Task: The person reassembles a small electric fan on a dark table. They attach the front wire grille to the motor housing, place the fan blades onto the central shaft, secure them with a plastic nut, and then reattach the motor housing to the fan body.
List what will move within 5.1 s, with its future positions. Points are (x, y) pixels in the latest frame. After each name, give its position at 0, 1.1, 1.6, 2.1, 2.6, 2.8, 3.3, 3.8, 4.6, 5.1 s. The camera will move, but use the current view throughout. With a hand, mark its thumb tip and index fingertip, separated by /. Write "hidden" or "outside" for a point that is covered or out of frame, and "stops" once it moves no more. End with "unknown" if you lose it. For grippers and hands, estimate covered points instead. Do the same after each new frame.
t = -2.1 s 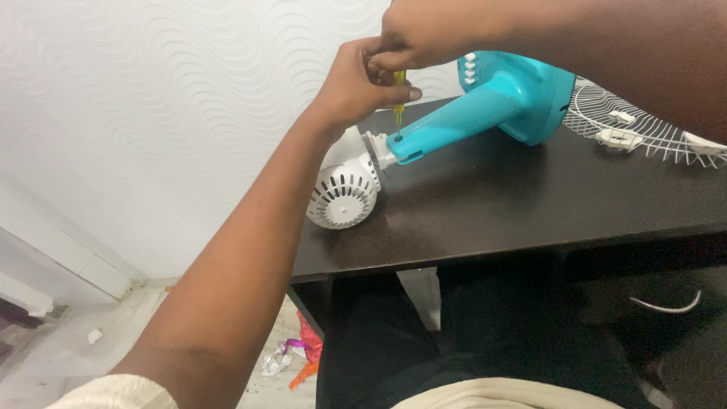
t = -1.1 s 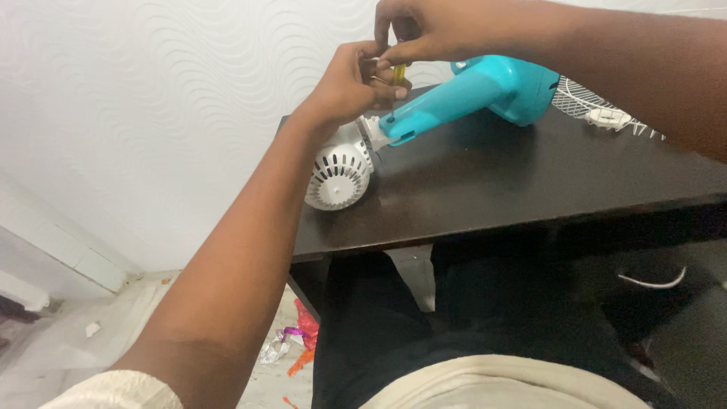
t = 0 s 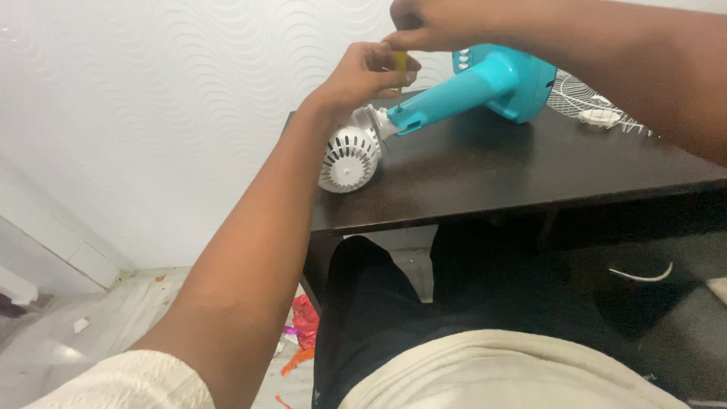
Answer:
yellow screwdriver: (401, 64) (412, 69) (509, 149) stops
left hand: (413, 77)/(415, 68) (406, 101)/(410, 61) (401, 100)/(408, 85) (402, 128)/(396, 109) (398, 123)/(392, 104) (397, 124)/(391, 105) (397, 126)/(392, 106) (398, 125)/(393, 104) (327, 95)/(270, 99) (341, 102)/(326, 115)
right hand: (399, 42)/(420, 31) (406, 40)/(428, 28) (523, 163)/(527, 149) (426, 120)/(414, 129) (416, 98)/(399, 128) (415, 99)/(398, 128) (416, 101)/(395, 125) (415, 101)/(394, 126) (538, 34)/(562, 16) (524, 70)/(556, 54)

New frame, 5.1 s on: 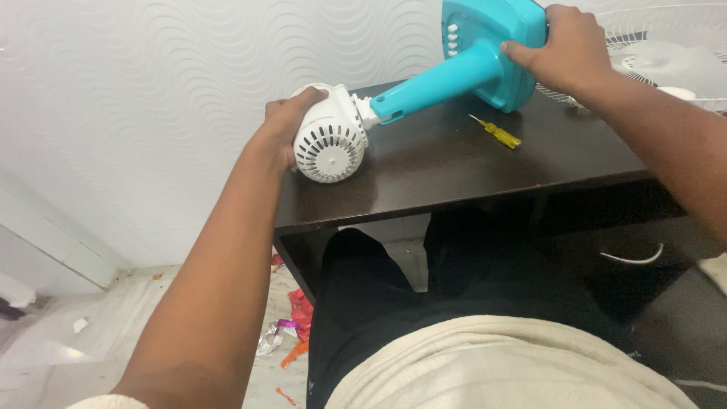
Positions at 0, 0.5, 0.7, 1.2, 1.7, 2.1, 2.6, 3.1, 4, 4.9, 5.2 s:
teal fan body with white motor: (426, 89) (418, 79) (420, 78) (419, 78) (423, 64) (429, 59) (428, 69) (435, 72) (429, 68) (436, 70) (440, 69)
left hand: (322, 91)/(309, 106) (329, 79)/(289, 82) (333, 78)/(294, 79) (324, 85)/(291, 109) (331, 84)/(280, 48) (346, 105)/(292, 40) (339, 89)/(284, 62) (346, 101)/(292, 68) (348, 87)/(293, 60) (319, 23)/(289, 18) (433, 54)/(424, 24)
right hand: (506, 53)/(538, 35) (557, 52)/(572, 26) (604, 41)/(611, 27) (496, 67)/(527, 15) (507, 46)/(530, 22) (517, 52)/(542, 26) (510, 78)/(552, 44) (532, 31)/(570, 6) (507, 100)/(539, 59) (519, 103)/(536, 79) (522, 102)/(534, 87)

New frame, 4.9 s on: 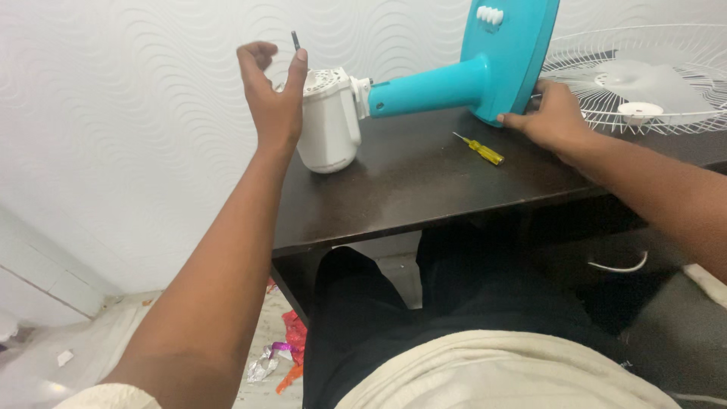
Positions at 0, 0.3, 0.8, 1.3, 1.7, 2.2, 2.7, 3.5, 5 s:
translucent fan blades: (627, 74) (627, 74) (627, 74) (627, 74) (629, 75) (664, 52) outside (445, 144) (445, 142)
left hand: (306, 54)/(277, 49) (416, 79)/(406, 52) (424, 105)/(453, 64) (417, 108)/(444, 64) (419, 105)/(443, 63) (409, 98)/(428, 63) (400, 118)/(407, 80) (448, 106)/(418, 87) (437, 105)/(425, 75)
right hand: (501, 121)/(515, 98) (503, 121)/(514, 107) (579, 96)/(582, 93) (654, 96)/(684, 67) (654, 94)/(684, 58) (694, 59)/(704, 60) (707, 69)/(677, 70) (497, 137)/(501, 127) (547, 111)/(550, 103)

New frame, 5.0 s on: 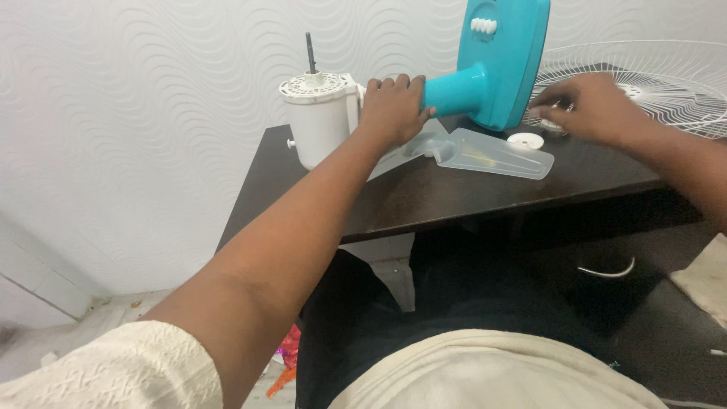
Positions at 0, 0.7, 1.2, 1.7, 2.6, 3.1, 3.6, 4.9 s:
white wire fan grille: (630, 93) (630, 93) (630, 93) (630, 93) (630, 93) (630, 93) (630, 93) (345, 7)
white plastic ring nut: (554, 120) (559, 115) (506, 117) (494, 133) (492, 150) stops
small white plastic clip: hidden hidden hidden hidden (562, 108) (510, 132) (510, 142) (510, 142)
left hand: (431, 110)/(420, 80) (427, 112)/(420, 80) (413, 114)/(421, 83) (415, 117)/(421, 81) (409, 116)/(420, 78) (410, 116)/(419, 79) (409, 115)/(419, 77) (385, 119)/(382, 101)
right hand: (537, 118)/(540, 111) (560, 111)/(568, 94) (502, 130)/(519, 115) (505, 135)/(507, 123) (560, 116)/(556, 109) (514, 132)/(510, 124) (552, 116)/(564, 100) (433, 37)/(425, 21)

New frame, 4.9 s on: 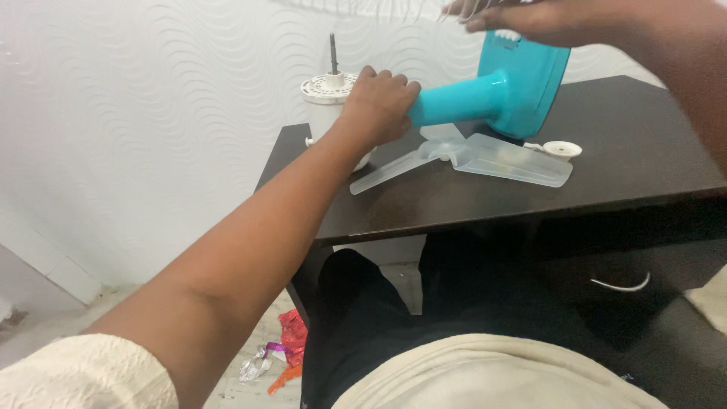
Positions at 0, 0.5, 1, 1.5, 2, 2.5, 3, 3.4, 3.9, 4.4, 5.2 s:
teal fan body with white motor: (437, 105) (430, 110) (436, 107) (433, 108) (438, 109) (429, 104) (448, 101) stops
white wire fan grille: (381, 7) (327, 61) (327, 50) (326, 80) (341, 81) stops
round white plastic cap: (562, 149) (562, 149) (562, 149) (562, 149) (562, 149) (562, 149) (562, 149) (565, 143) (571, 144) (548, 89) (591, 146)
left hand: (407, 119)/(406, 102) (348, 133)/(294, 106) (365, 130)/(313, 95) (368, 130)/(322, 101) (373, 127)/(336, 103) (371, 133)/(343, 108) (369, 127)/(318, 100) (368, 135)/(328, 109) (370, 133)/(325, 106) (368, 135)/(322, 104) (370, 133)/(329, 106)
right hand: (464, 39)/(456, 24) (422, 101)/(417, 85) (431, 92)/(415, 63) (411, 130)/(409, 113) (408, 137)/(403, 112) (385, 132)/(379, 93) (572, 93)/(575, 88) (550, 155)/(550, 138) (559, 149)/(567, 132) (546, 92)/(556, 80) (549, 138)/(538, 133)

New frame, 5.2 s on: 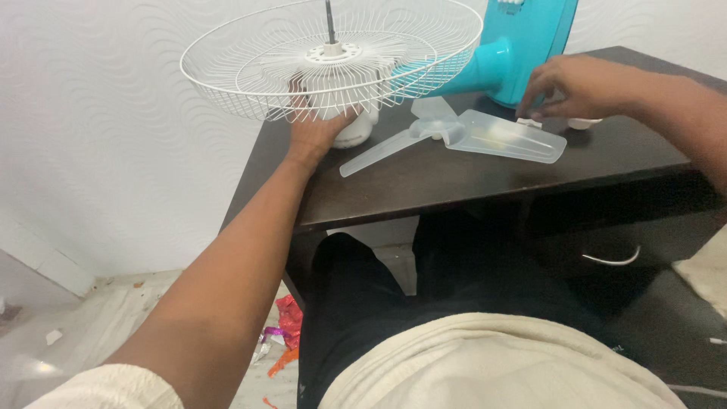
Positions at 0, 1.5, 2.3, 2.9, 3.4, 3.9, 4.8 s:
white plastic ring nut: (504, 132) hidden (327, 47) (335, 50) (334, 46) stops
left hand: (361, 113)/(318, 85) (359, 116)/(320, 85) (305, 131)/(279, 97) (317, 39)/(313, 2) (333, 62)/(326, 52) (311, 58)/(326, 39) (315, 36)/(326, 25)
right hand: (543, 114)/(532, 108) (391, 32)/(398, 14) (332, 46)/(336, 20) (349, 58)/(326, 4) (347, 47)/(344, 39) (345, 48)/(353, 42) (351, 37)/(341, 32)

